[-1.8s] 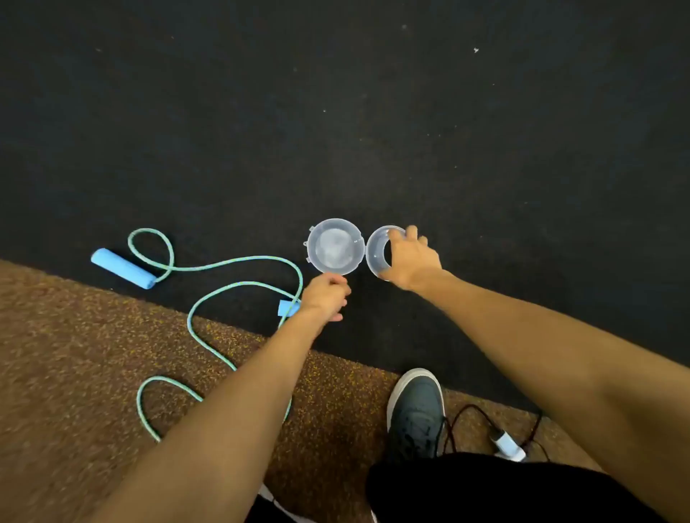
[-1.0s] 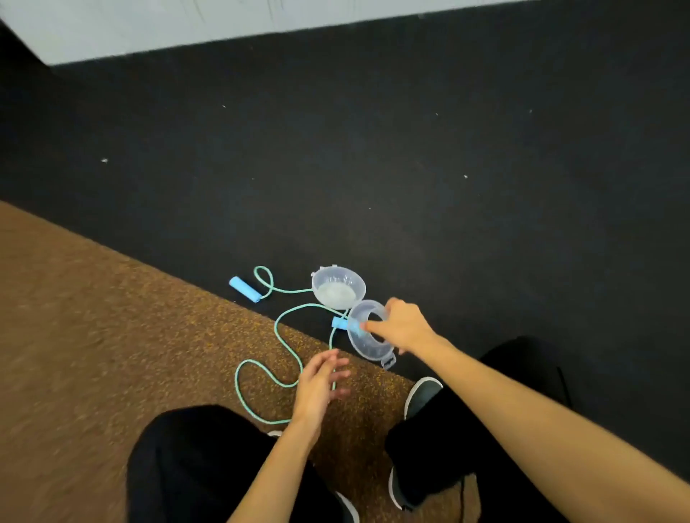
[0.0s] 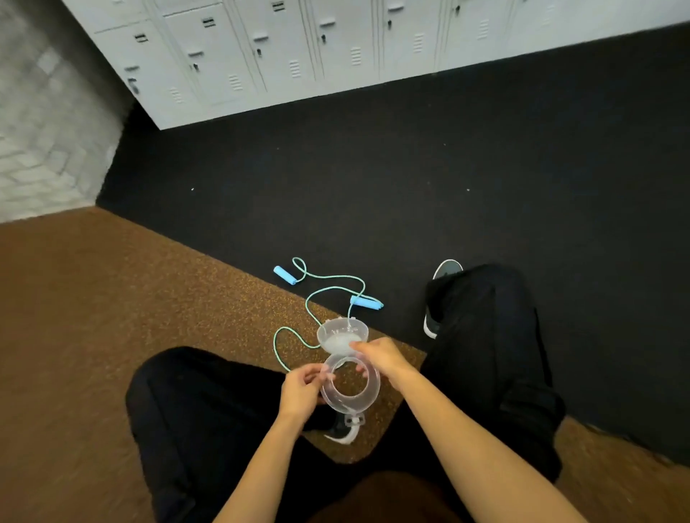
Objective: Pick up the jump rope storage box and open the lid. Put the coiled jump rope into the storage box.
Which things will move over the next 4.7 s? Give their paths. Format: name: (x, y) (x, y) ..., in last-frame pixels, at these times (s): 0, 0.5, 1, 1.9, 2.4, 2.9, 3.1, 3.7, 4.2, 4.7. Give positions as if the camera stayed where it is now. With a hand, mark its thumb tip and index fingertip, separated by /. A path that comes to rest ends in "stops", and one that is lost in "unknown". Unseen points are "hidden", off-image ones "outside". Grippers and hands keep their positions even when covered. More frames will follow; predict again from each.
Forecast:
clear round plastic storage box with hinged lid: (347, 361) (355, 359) (348, 295) (318, 240) (328, 241) (346, 324) (352, 333) (350, 336) (331, 319) (313, 311)
teal jump rope with blue handles: (313, 310) (313, 310) (313, 310) (314, 329) (321, 322) (320, 334) (317, 341) (320, 337) (322, 341) (325, 351)
left hand: (325, 376)/(331, 374) (335, 366)/(344, 366) (329, 308)/(333, 303) (302, 265)/(299, 267) (297, 262)/(305, 259) (323, 325)/(328, 320) (325, 336)/(331, 335) (334, 340)/(336, 336) (322, 327)/(320, 321) (310, 323)/(311, 317)
right hand: (351, 344)/(355, 357) (353, 351)/(353, 363) (351, 292)/(354, 306) (321, 237)/(319, 247) (330, 245)/(330, 250) (344, 322)/(343, 331) (351, 331)/(349, 341) (338, 328)/(347, 338) (362, 312)/(351, 322) (326, 377)/(319, 369)

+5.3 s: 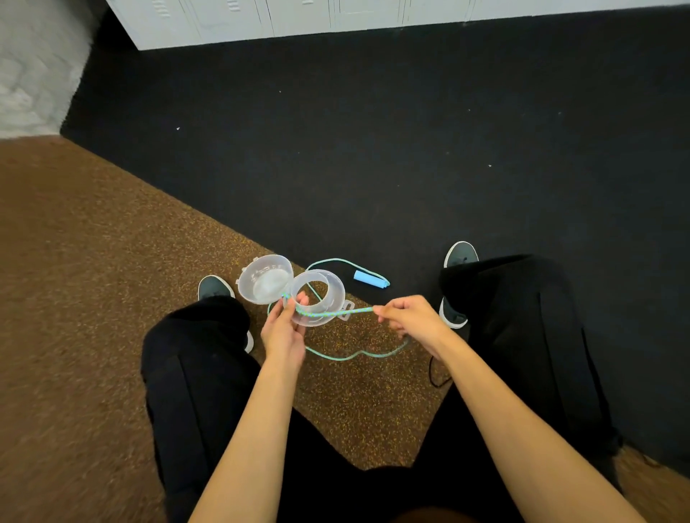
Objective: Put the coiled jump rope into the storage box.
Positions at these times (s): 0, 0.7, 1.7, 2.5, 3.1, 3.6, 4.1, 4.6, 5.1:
clear round plastic storage box with hinged lid: (294, 289) (356, 302) (393, 287) (361, 322) (335, 313) (340, 316) (344, 317) (355, 334) (363, 341)
teal jump rope with blue handles: (334, 313) (349, 316) (349, 325) (322, 317) (330, 340) (343, 345) (345, 351) (342, 354) (348, 356)
left hand: (294, 301)/(292, 295) (334, 312)/(341, 303) (336, 337)/(339, 348) (340, 330)/(339, 321) (320, 326)/(324, 322) (314, 321)/(326, 319) (326, 325)/(334, 320) (339, 334)/(345, 331) (348, 343)/(351, 338)
right hand: (371, 308)/(377, 323) (372, 291)/(372, 311) (412, 262)/(406, 281) (370, 301)/(371, 321) (353, 336)/(370, 340) (377, 340)/(395, 348) (393, 310)/(403, 321) (378, 319)/(385, 329) (380, 317)/(379, 327)

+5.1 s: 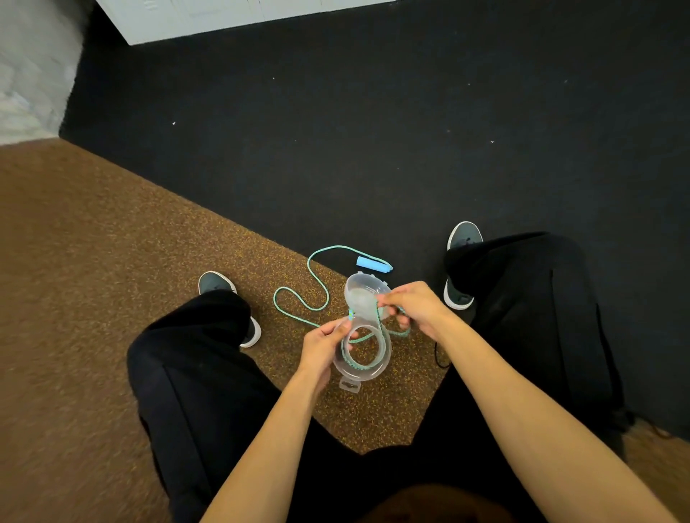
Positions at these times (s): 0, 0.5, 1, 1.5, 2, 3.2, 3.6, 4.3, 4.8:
clear round plastic storage box with hinged lid: (364, 325) (351, 306) (363, 324) (355, 331) (357, 324) (343, 305) (342, 303) (357, 298) (359, 291)
teal jump rope with blue handles: (350, 340) (351, 341) (348, 329) (338, 325) (339, 326) (327, 314) (327, 314) (338, 313) (349, 318)
left hand: (350, 327)/(353, 322) (331, 313)/(340, 308) (345, 323)/(351, 322) (345, 333)/(347, 326) (344, 327)/(355, 324) (329, 319)/(338, 306) (328, 315)/(336, 300) (338, 311)/(348, 296) (342, 308)/(351, 289)
right hand: (380, 300)/(380, 310) (420, 278)/(419, 279) (389, 288)/(383, 293) (350, 328)/(338, 329) (352, 335)/(339, 333) (352, 341)/(339, 334) (355, 339)/(344, 335) (384, 328)/(392, 327) (385, 310)/(393, 315)

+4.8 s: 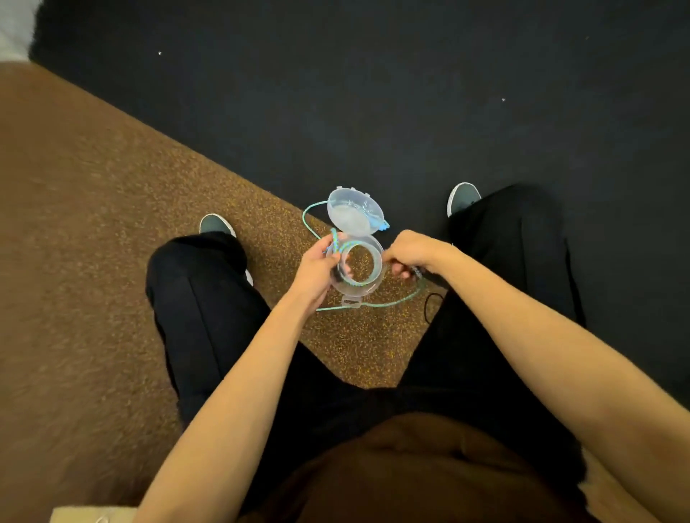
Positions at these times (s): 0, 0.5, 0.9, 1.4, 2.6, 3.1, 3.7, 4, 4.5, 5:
clear round plastic storage box with hinged lid: (357, 239) (359, 260) (359, 269) (356, 273) (343, 254) (333, 248) (339, 247) (355, 253) (361, 259) (363, 260)
teal jump rope with blue handles: (345, 266) (347, 273) (351, 276) (349, 278) (344, 271) (338, 266) (342, 271) (345, 280) (349, 286) (351, 281)
left hand: (339, 255)/(349, 238) (344, 272)/(350, 260) (349, 278)/(351, 268) (350, 275)/(353, 268) (348, 269)/(344, 253) (325, 256)/(328, 247) (325, 251)/(330, 244) (339, 256)/(346, 249) (348, 261)/(359, 253) (350, 265)/(357, 257)
right hand: (382, 260)/(390, 265) (371, 260)/(373, 269) (370, 266)/(370, 276) (364, 272)/(360, 279) (354, 272)/(348, 252) (349, 268)/(367, 243) (362, 268)/(372, 271) (376, 286)/(383, 285) (383, 281)/(391, 283) (373, 261)/(380, 268)

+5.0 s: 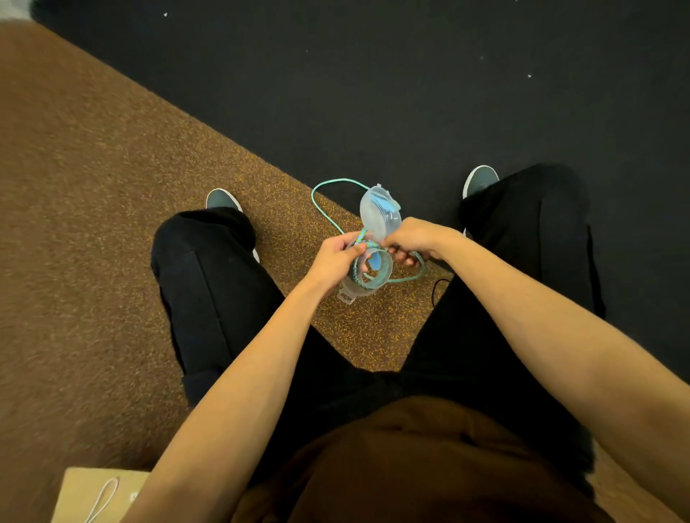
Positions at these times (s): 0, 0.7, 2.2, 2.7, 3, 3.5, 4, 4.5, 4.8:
clear round plastic storage box with hinged lid: (374, 243) (364, 244) (338, 234) (345, 228) (344, 228) (353, 228) (370, 240) (356, 223) (372, 240)
teal jump rope with blue handles: (361, 264) (361, 260) (342, 253) (346, 249) (345, 248) (352, 256) (359, 272) (349, 251) (361, 276)
left hand: (360, 247)/(367, 240) (355, 251)/(365, 249) (331, 239)/(338, 236) (327, 234)/(334, 233) (332, 231)/(337, 232) (337, 230)/(341, 231) (351, 236)/(361, 232) (332, 225)/(338, 222) (354, 235)/(366, 231)
right hand: (384, 244)/(391, 252) (374, 245)/(374, 258) (358, 252)/(347, 250) (356, 256)/(368, 260) (357, 255)/(368, 260) (372, 265)/(382, 264) (392, 272)/(393, 269) (381, 245)/(390, 248) (385, 279)/(403, 268)

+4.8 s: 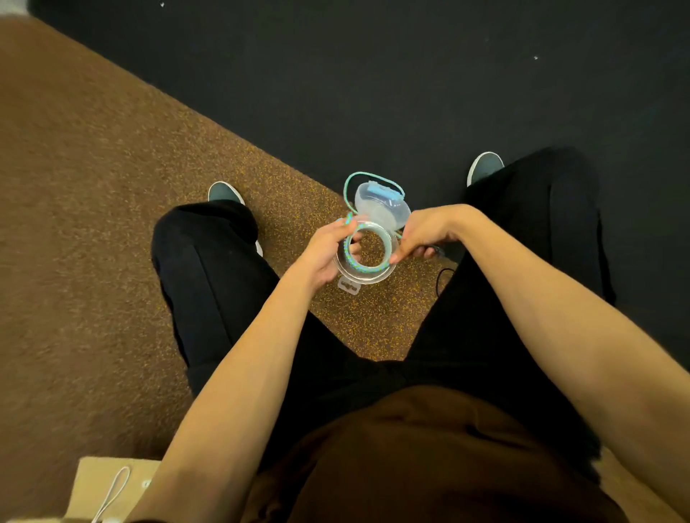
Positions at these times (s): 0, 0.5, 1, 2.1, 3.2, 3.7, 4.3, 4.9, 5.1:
clear round plastic storage box with hinged lid: (374, 229) (377, 233) (370, 230) (365, 233) (359, 236) (343, 234) (338, 226) (342, 220) (351, 223)
teal jump rope with blue handles: (363, 265) (363, 271) (365, 242) (366, 247) (359, 261) (356, 258) (345, 243) (347, 243) (352, 251)
left hand: (356, 224)/(368, 220) (364, 230)/(375, 226) (360, 231)/(368, 225) (358, 244)/(365, 242) (354, 243)/(365, 243) (346, 238)/(353, 239) (332, 231)/(340, 226) (324, 226)/(331, 221) (334, 227)/(341, 220)
right hand: (388, 268)/(407, 257) (392, 255)/(406, 253) (387, 231)/(385, 245) (377, 245)/(374, 255) (366, 252)/(363, 255) (367, 256)/(348, 240) (350, 249)/(350, 236) (366, 248)/(373, 247) (377, 252)/(384, 249)

